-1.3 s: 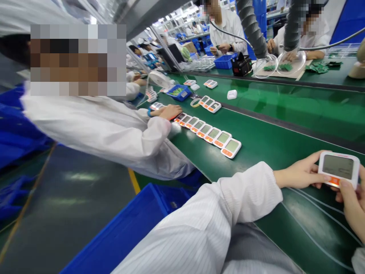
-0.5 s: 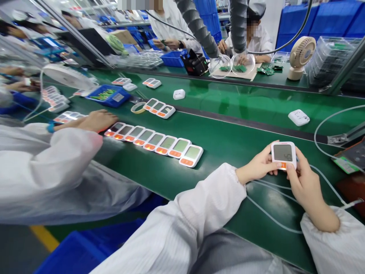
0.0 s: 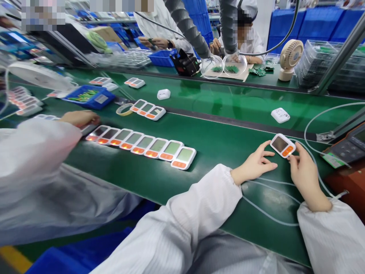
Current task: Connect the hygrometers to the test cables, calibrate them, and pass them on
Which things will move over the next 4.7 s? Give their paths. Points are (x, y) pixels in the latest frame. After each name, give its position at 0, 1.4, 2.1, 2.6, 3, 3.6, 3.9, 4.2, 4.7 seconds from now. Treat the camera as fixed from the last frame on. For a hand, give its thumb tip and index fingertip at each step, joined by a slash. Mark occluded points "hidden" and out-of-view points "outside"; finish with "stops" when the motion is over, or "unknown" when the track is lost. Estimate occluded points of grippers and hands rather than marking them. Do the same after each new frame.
white hygrometer with orange buttons: (283, 145) (279, 139) stops
white hygrometer with orange buttons: (184, 158) (260, 154) (268, 164) stops
thin translucent test cable: (277, 181) (280, 165) (283, 165) (284, 169) stops
left hand: (278, 168)/(271, 142) (256, 144)/(262, 138) (269, 156)/(274, 152) (270, 157)/(275, 152) (271, 158)/(276, 153) stops
right hand: (292, 156)/(293, 143) (287, 165)/(277, 152) (277, 164)/(275, 165) (277, 166)/(275, 169) stops

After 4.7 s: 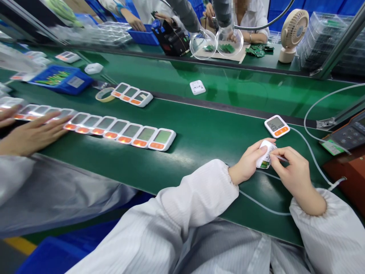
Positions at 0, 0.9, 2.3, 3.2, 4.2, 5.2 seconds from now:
white hygrometer with orange buttons: (266, 154) (267, 153) (273, 146) (274, 147) (273, 145) (290, 145)
left hand: (269, 147)/(275, 142) (270, 150)/(273, 140) (278, 156)/(272, 132) (277, 159)/(272, 133) (278, 158)/(271, 133) (272, 151)/(272, 141)
right hand: (273, 155)/(271, 160) (273, 154)/(273, 157) (278, 150)/(280, 134) (277, 152)/(282, 136) (277, 151)/(280, 134) (294, 145)/(297, 134)

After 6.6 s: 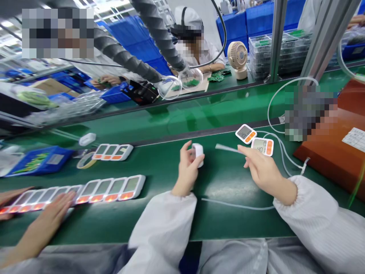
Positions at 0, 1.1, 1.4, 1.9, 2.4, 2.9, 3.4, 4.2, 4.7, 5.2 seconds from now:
white hygrometer with orange buttons: (197, 155) (229, 156) (233, 159) (236, 162) stops
thin translucent test cable: (231, 149) (244, 156) (246, 154) (247, 158) (247, 159) (246, 159) (246, 161) stops
left hand: (204, 154)/(192, 141) (226, 151)/(233, 141) (232, 155)/(239, 146) (238, 160)/(244, 149) (239, 160)/(243, 150) (235, 157)/(241, 148) stops
right hand: (251, 159)/(235, 149) (246, 157)/(240, 152) (253, 156)/(244, 150) (248, 156)/(247, 158) (242, 161)/(241, 155) (244, 157)/(243, 161) (244, 161)/(243, 165) stops

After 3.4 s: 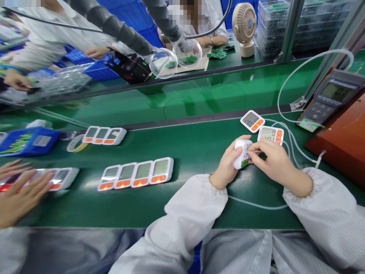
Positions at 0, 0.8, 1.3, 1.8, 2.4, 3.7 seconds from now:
white hygrometer with orange buttons: (242, 153) (243, 153) (244, 153) (243, 154) (244, 153) (247, 145)
thin translucent test cable: (256, 153) (257, 154) (257, 154) (257, 154) (257, 154) (289, 153)
left hand: (242, 147)/(249, 138) (244, 146)/(250, 137) (244, 148)/(250, 137) (244, 147)/(249, 137) (244, 147)/(250, 138) (252, 157)/(244, 129)
right hand: (251, 151)/(251, 156) (253, 152)/(252, 157) (253, 152)/(251, 158) (254, 152)/(252, 157) (253, 152)/(251, 158) (253, 148)/(251, 130)

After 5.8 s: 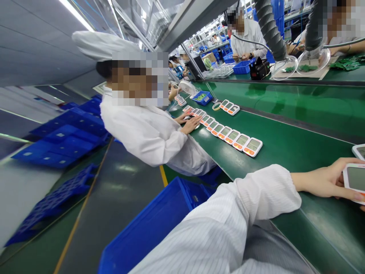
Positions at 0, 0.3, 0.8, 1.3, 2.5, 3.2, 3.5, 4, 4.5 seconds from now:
white hygrometer with orange buttons: hidden (356, 182) outside (355, 177) (346, 162) stops
white hygrometer with orange buttons: (253, 147) (253, 147) (253, 147) (253, 147) (253, 147) (291, 158) (357, 179) (354, 184) (356, 186)
thin translucent test cable: (334, 242) (334, 242) (334, 242) (334, 242) (308, 199) outside outside outside outside

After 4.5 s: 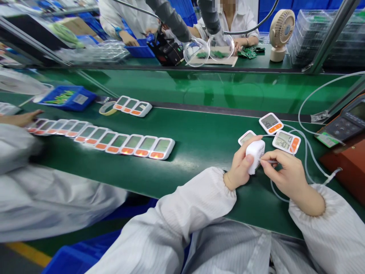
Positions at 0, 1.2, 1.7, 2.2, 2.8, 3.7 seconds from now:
white hygrometer with orange buttons: (255, 156) (256, 155) (256, 151) (249, 148) (262, 154) (264, 150)
thin translucent test cable: (272, 184) (272, 185) (272, 184) (268, 186) (280, 195) (276, 188)
left hand: (250, 157)/(261, 139) (254, 157)/(261, 138) (258, 158)/(264, 139) (252, 145)/(254, 130) (268, 167)/(259, 136) (266, 161)/(263, 129)
right hand: (265, 160)/(261, 166) (263, 159)/(261, 165) (262, 159)/(261, 163) (257, 164)/(257, 150) (260, 160)/(265, 137) (264, 155)/(268, 133)

